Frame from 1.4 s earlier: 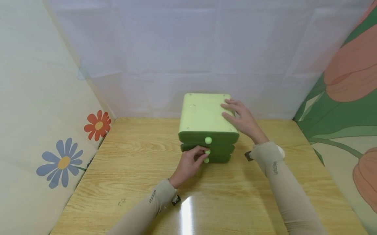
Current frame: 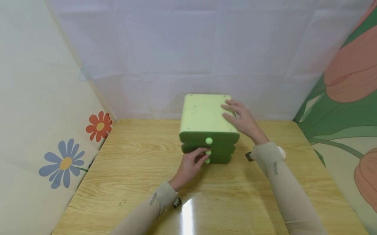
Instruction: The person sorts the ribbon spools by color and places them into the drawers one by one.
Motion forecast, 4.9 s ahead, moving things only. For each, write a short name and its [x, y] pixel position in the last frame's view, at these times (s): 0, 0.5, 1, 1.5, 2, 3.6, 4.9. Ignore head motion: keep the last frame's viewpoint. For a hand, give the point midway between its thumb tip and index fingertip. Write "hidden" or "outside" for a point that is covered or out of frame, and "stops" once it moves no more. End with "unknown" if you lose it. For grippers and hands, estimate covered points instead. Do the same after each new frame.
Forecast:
green bottom drawer with round knob: [211, 159] [211, 159] [211, 159] [211, 160] [211, 161] [209, 172] [208, 177]
left hand: [203, 154] [203, 167] [201, 163] [202, 164] [203, 166] [203, 185] [204, 196]

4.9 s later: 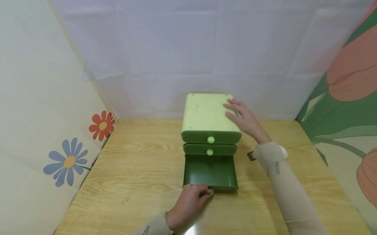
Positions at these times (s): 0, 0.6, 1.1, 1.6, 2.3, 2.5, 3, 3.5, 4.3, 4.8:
cream-white ribbon spool: [285, 153] [285, 153] [276, 153] [275, 152] [266, 152] [261, 152] [254, 155] [244, 169] [226, 175] [223, 175]
right hand: [218, 108] [256, 123] [266, 148] [264, 152] [257, 150] [253, 150] [247, 153] [236, 165] [217, 173] [213, 173]

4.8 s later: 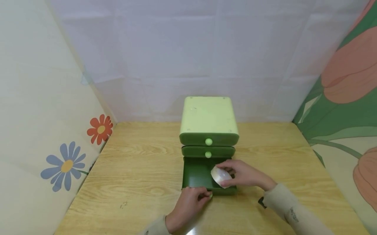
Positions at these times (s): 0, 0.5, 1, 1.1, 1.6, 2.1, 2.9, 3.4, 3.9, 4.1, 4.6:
green bottom drawer with round knob: [209, 178] [208, 178] [208, 178] [208, 178] [208, 178] [208, 179] [208, 179] [207, 176] [207, 172] [207, 170] [209, 167]
cream-white ribbon spool: [221, 177] [219, 177] [218, 177] [219, 177] [219, 177] [219, 177] [219, 177] [218, 174] [218, 168] [217, 165] [216, 161]
left hand: [205, 197] [205, 197] [205, 197] [205, 197] [205, 197] [205, 197] [205, 197] [204, 193] [203, 186] [203, 181] [203, 173]
right hand: [212, 175] [212, 175] [213, 175] [214, 175] [212, 166] [223, 116] [213, 112] stops

